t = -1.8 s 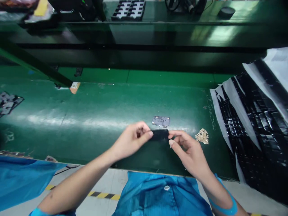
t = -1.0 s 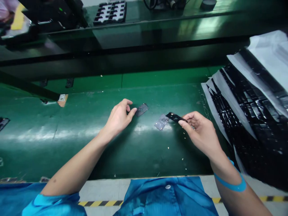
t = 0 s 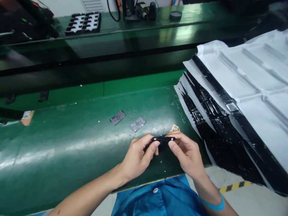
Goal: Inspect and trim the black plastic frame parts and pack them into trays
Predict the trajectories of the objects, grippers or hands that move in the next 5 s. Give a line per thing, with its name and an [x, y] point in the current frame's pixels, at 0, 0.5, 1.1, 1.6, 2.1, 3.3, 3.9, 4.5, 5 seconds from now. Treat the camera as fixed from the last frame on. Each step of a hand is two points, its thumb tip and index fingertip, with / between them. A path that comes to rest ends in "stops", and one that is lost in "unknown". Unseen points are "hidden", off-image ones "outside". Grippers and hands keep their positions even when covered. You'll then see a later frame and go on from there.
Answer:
black plastic frame part: [161, 140] [160, 143] [160, 140] [161, 139] [160, 139] [153, 145] [152, 147] [153, 147] [163, 138]
left hand: [158, 142]/[156, 153] [157, 147]/[157, 157] [157, 145]/[157, 153] [158, 143]/[158, 152] [158, 142]/[158, 152] [147, 140]/[148, 151] [146, 140]/[146, 152] [146, 142]/[147, 152] [153, 146]/[157, 143]
right hand: [169, 140]/[166, 140] [169, 139]/[164, 143] [169, 138]/[164, 141] [170, 137]/[164, 140] [169, 137]/[164, 140] [161, 148]/[154, 146] [161, 150]/[153, 149] [161, 149]/[154, 148] [170, 140]/[164, 137]

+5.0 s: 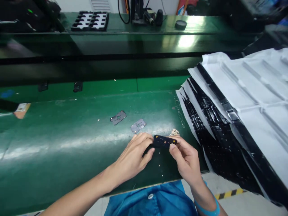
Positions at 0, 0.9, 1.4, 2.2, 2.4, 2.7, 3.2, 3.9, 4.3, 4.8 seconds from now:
black plastic frame part: [165, 142] [158, 149] [147, 153] [141, 157] [141, 157] [139, 157] [134, 159] [115, 117] [116, 116] [115, 118]
left hand: [154, 148]/[157, 146] [155, 151]/[150, 161] [143, 147]/[143, 160] [136, 149]/[136, 162] [137, 153]/[136, 166] [135, 150]/[135, 163] [133, 158]/[132, 161] [115, 120]/[112, 119] [119, 120]/[118, 114] [117, 121]/[117, 121]
right hand: [171, 144]/[165, 140] [167, 144]/[162, 148] [157, 147]/[153, 148] [152, 155]/[147, 150] [153, 151]/[148, 148] [150, 153]/[145, 150] [146, 150]/[143, 154] [145, 128]/[138, 122] [145, 129]/[140, 124] [139, 131]/[138, 125]

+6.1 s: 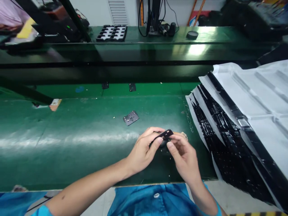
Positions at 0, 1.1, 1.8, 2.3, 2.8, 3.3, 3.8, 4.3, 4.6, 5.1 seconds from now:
black plastic frame part: [163, 136] [167, 143] [164, 144] [164, 147] [165, 145] [168, 144] [174, 144] [172, 147] [170, 149] [167, 150]
left hand: [163, 140]/[169, 141] [163, 145]/[158, 154] [158, 141]/[158, 154] [156, 141]/[154, 152] [158, 142]/[156, 150] [159, 144]/[161, 150] [167, 146]/[168, 148] [164, 143]/[165, 155] [162, 141]/[162, 155] [161, 145]/[159, 162]
right hand: [168, 142]/[168, 137] [173, 143]/[166, 141] [170, 146]/[169, 155] [169, 151]/[168, 161] [170, 149]/[168, 159] [173, 146]/[171, 156] [179, 146]/[176, 156] [176, 150]/[174, 161] [174, 153]/[173, 164] [174, 149]/[171, 145]

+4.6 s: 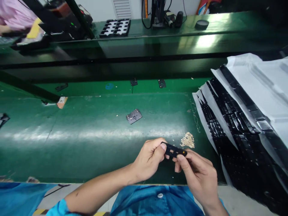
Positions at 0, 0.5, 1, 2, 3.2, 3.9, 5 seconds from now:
black plastic frame part: [174, 152] [171, 152] [171, 153] [170, 154] [174, 132] [136, 132] [135, 132]
left hand: [166, 143]/[166, 157] [164, 146]/[162, 164] [164, 147]/[162, 162] [162, 150]/[161, 164] [157, 145]/[157, 142] [131, 132]/[130, 134] [128, 133]/[128, 135]
right hand: [179, 156]/[177, 167] [179, 152]/[176, 147] [179, 148]/[174, 148] [177, 146]/[174, 150] [179, 137]/[178, 132] [134, 116]/[132, 117] [139, 108]/[138, 111]

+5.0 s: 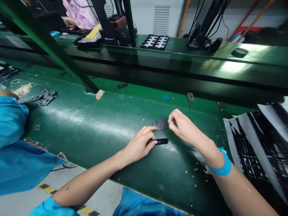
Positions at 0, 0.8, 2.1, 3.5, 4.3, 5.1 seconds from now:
black plastic frame part: [159, 142] [164, 125] [155, 126] stops
black plastic frame part: [160, 124] hidden [154, 130] stops
black plastic frame part: [122, 86] [122, 86] [135, 84] [218, 177] [216, 176] [219, 177]
left hand: [155, 141]/[154, 143] [166, 129]/[164, 117] [138, 90]/[136, 90] [199, 174]/[192, 180] stops
right hand: [171, 120]/[170, 123] [193, 156]/[191, 158] [213, 172]/[209, 166] [212, 171]/[204, 172] [211, 171]/[203, 172] [214, 173]/[205, 173]

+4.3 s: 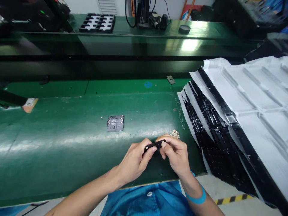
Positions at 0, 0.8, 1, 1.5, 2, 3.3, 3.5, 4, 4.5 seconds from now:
black plastic frame part: [155, 145] [157, 145] [158, 145] [164, 136] [157, 142] [156, 144] [157, 144] [167, 135] [160, 143]
left hand: [154, 147]/[150, 155] [155, 147]/[151, 154] [156, 146]/[151, 154] [162, 138]/[157, 144] [151, 138]/[150, 148] [151, 139]/[148, 148] [151, 140]/[149, 148] [155, 144]/[157, 146] [157, 144]/[158, 153]
right hand: [162, 141]/[156, 145] [164, 142]/[158, 145] [164, 142]/[160, 145] [170, 140]/[166, 133] [165, 145]/[162, 146] [164, 145]/[162, 151] [164, 145]/[163, 151] [173, 138]/[172, 146] [169, 141]/[163, 137]

